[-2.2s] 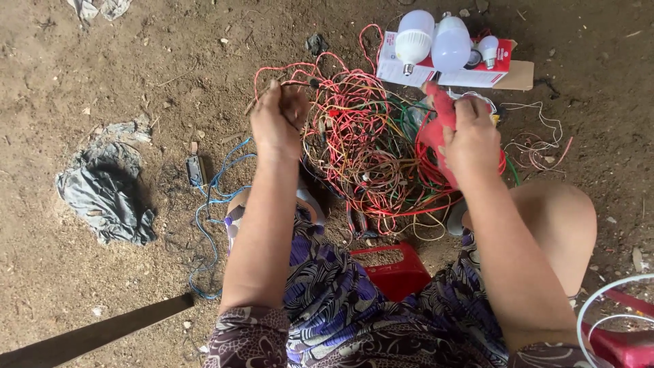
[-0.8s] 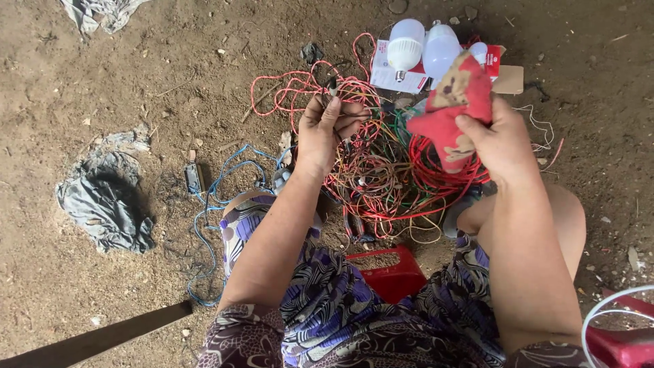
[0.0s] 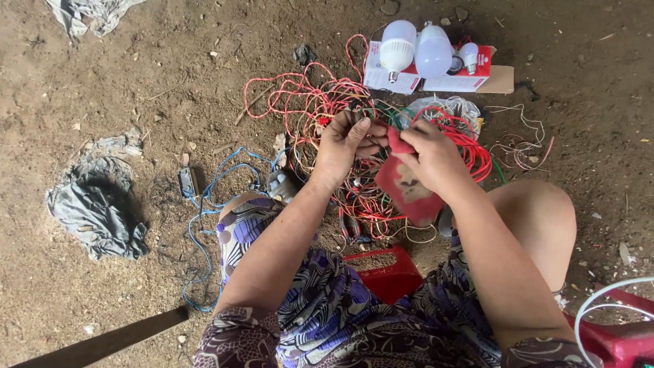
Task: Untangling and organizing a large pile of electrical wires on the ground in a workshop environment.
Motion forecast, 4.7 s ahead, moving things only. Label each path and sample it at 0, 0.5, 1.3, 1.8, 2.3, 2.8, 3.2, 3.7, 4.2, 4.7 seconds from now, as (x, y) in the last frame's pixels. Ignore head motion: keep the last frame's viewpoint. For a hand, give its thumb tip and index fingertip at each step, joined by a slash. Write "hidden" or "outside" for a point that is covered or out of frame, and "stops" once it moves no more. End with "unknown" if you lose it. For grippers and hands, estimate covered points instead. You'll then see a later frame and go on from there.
red cloth with teddy bear print: (407, 182) (421, 150) (500, 98) (518, 101) (389, 150) (394, 167) (451, 126) (413, 161) (413, 139) (375, 179)
black wire with small bulb sockets: (362, 117) (344, 113) (362, 99) (343, 104) (376, 126) (379, 140) (330, 107) (325, 87) (359, 135) (344, 108)
left hand: (365, 118)/(364, 125) (356, 115)/(353, 119) (354, 119)/(366, 108) (341, 116)/(357, 115) (364, 154)/(368, 161) (368, 152)/(365, 167) (296, 110)/(293, 133) (339, 116)/(346, 76) (381, 155)/(381, 161) (364, 114)/(385, 114)
right hand: (395, 155)/(401, 139) (419, 140)/(427, 127) (515, 94)/(533, 78) (591, 86)/(608, 71) (404, 159)/(398, 133) (391, 157)/(393, 139) (443, 129)/(453, 111) (413, 163)/(416, 141) (418, 146)/(422, 126) (393, 169)/(383, 148)

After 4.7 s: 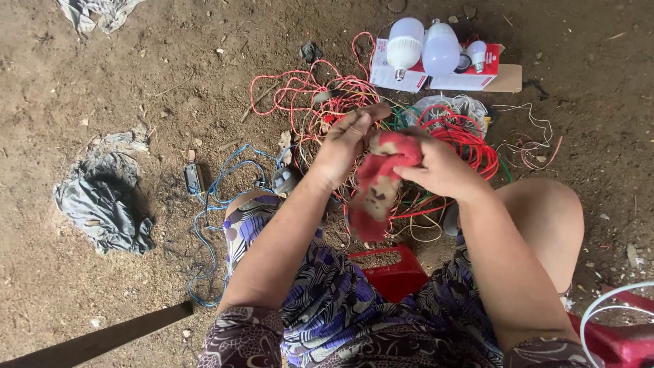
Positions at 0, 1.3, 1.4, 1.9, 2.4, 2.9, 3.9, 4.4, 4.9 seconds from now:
red cloth with teddy bear print: (380, 179) (403, 156) (406, 156) (437, 142) (405, 164) (422, 142) (391, 167) (392, 170) (403, 173)
black wire with small bulb sockets: (349, 106) (382, 150) (381, 154) (302, 114) (338, 96) (374, 141) (371, 147) (359, 142) (290, 93)
left hand: (370, 113)/(391, 113) (384, 151)/(380, 149) (378, 145)/(374, 150) (303, 107)/(295, 112) (337, 106)/(339, 92) (382, 141)/(383, 145) (371, 133)/(377, 138) (351, 127)/(348, 139) (282, 89)/(282, 68)
right hand: (398, 168)/(388, 147) (406, 163)/(407, 143) (410, 158)/(410, 148) (441, 145)/(445, 125) (404, 171)/(404, 163) (427, 145)/(433, 123) (387, 180)/(373, 135) (380, 164)/(391, 151) (398, 162)/(409, 161)

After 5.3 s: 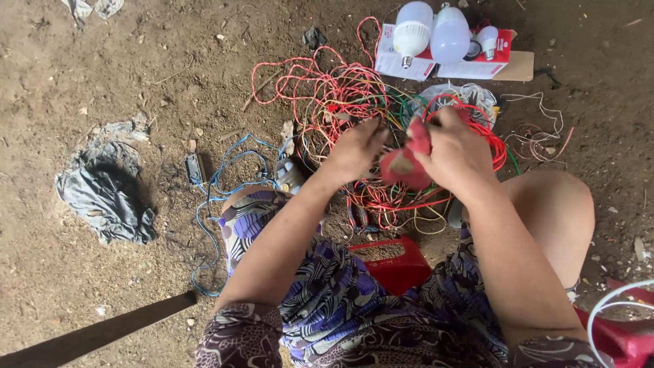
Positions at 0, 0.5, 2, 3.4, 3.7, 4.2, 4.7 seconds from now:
red cloth with teddy bear print: (409, 155) (414, 149) (405, 158) (389, 163) (376, 196) (432, 178) (441, 183)
black wire with small bulb sockets: (376, 133) (332, 114) (268, 102) (312, 107) (327, 118) (310, 117) (303, 110)
left hand: (386, 138)/(385, 134) (342, 115)/(342, 116) (235, 75)/(246, 78) (333, 113)/(334, 114) (354, 131)/(352, 134) (338, 128)/(329, 133) (297, 104)/(286, 115)
right hand: (411, 137)/(428, 149) (424, 132)/(434, 123) (402, 149)/(408, 137) (401, 145)/(402, 86) (378, 173)/(368, 153) (418, 151)/(428, 144) (425, 153)/(433, 145)

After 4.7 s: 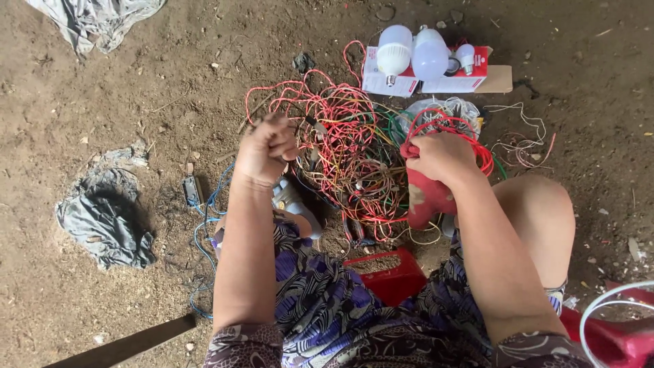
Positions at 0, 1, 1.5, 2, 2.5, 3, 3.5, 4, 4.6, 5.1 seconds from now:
red cloth with teddy bear print: (426, 190) (397, 165) (401, 165) (392, 201) (371, 197) (415, 164) (355, 182) (398, 173) (399, 188) (399, 174)
black wire with small bulb sockets: (290, 127) (347, 143) (311, 125) (332, 138) (338, 152) (302, 130) (337, 141) (296, 130) (262, 117) (359, 149)
left hand: (283, 121)/(273, 132) (363, 143)/(365, 148) (325, 124)/(324, 121) (342, 135)/(344, 147) (340, 119)/(347, 135) (312, 124)/(311, 135) (343, 129)/(346, 141) (281, 105)/(289, 116) (257, 106)/(264, 99) (375, 157)/(371, 151)
right hand: (408, 162)/(416, 154) (404, 154)/(409, 119) (404, 155)/(407, 117) (387, 185)/(369, 121) (357, 199)/(322, 161) (419, 175)/(406, 141) (362, 174)/(365, 162) (395, 170)/(392, 162) (392, 173)/(403, 172) (395, 168)/(401, 164)

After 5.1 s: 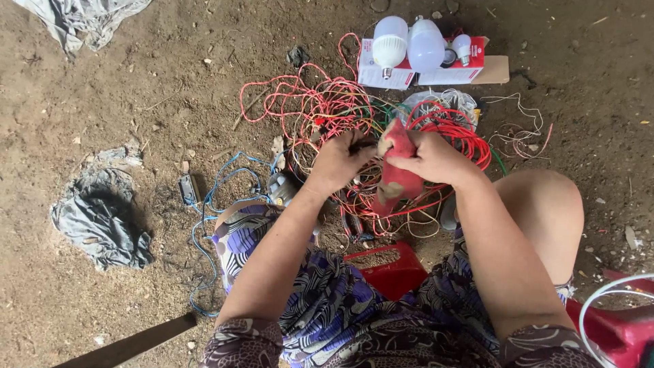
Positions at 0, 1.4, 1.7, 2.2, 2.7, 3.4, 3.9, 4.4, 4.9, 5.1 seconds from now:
red cloth with teddy bear print: (396, 170) (400, 167) (410, 169) (401, 186) (400, 164) (400, 157) (376, 184) (433, 186) (410, 180) (397, 172)
black wire with small bulb sockets: (356, 145) (282, 127) (261, 127) (361, 144) (335, 139) (317, 127) (320, 133) (269, 129) (322, 127) (361, 152)
left hand: (372, 153)/(368, 147) (287, 109)/(282, 107) (237, 105)/(240, 107) (372, 150)/(382, 143) (356, 144)/(356, 144) (338, 131)/(338, 131) (334, 132)/(335, 132) (262, 99)/(268, 103) (331, 119)/(342, 118) (379, 159)/(378, 154)
right hand: (393, 163)/(399, 159) (392, 169)/(387, 149) (403, 156)/(404, 140) (380, 168)/(387, 160) (406, 147)/(404, 136) (402, 143)/(397, 129) (368, 177)/(367, 163) (415, 182)/(402, 157) (400, 173)/(395, 154) (388, 165)/(389, 143)

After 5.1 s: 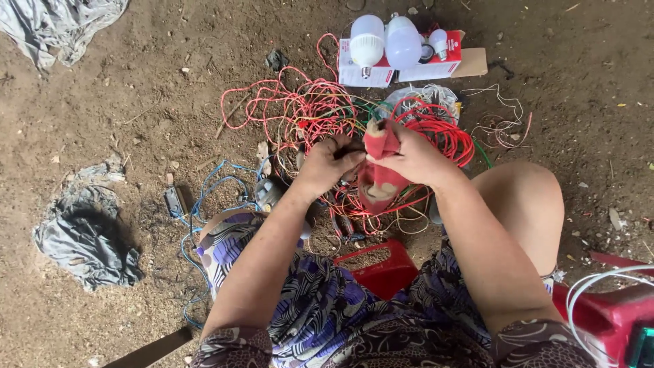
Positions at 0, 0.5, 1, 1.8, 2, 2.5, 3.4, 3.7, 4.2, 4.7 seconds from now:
red cloth with teddy bear print: (380, 170) (394, 163) (405, 163) (385, 205) (387, 208) (382, 194) (401, 193) (397, 195) (429, 189) (405, 169)
black wire with small bulb sockets: (343, 151) (316, 139) (295, 132) (311, 146) (312, 146) (290, 142) (321, 137) (350, 159) (312, 140) (274, 126)
left hand: (361, 157)/(361, 153) (337, 148)/(333, 145) (325, 149)/(319, 141) (332, 170)/(329, 160) (330, 165)/(327, 156) (315, 160)/(309, 155) (337, 129)/(342, 134) (368, 166)/(370, 160) (334, 142)/(331, 150) (299, 130)/(293, 133)
right hand: (371, 162)/(371, 140) (401, 149)/(397, 128) (396, 111)/(401, 99) (363, 178)/(351, 176) (363, 178)/(342, 160) (359, 176)/(353, 173) (376, 173)/(381, 173) (379, 175)/(384, 161) (406, 168)/(412, 155) (390, 133)/(387, 112)

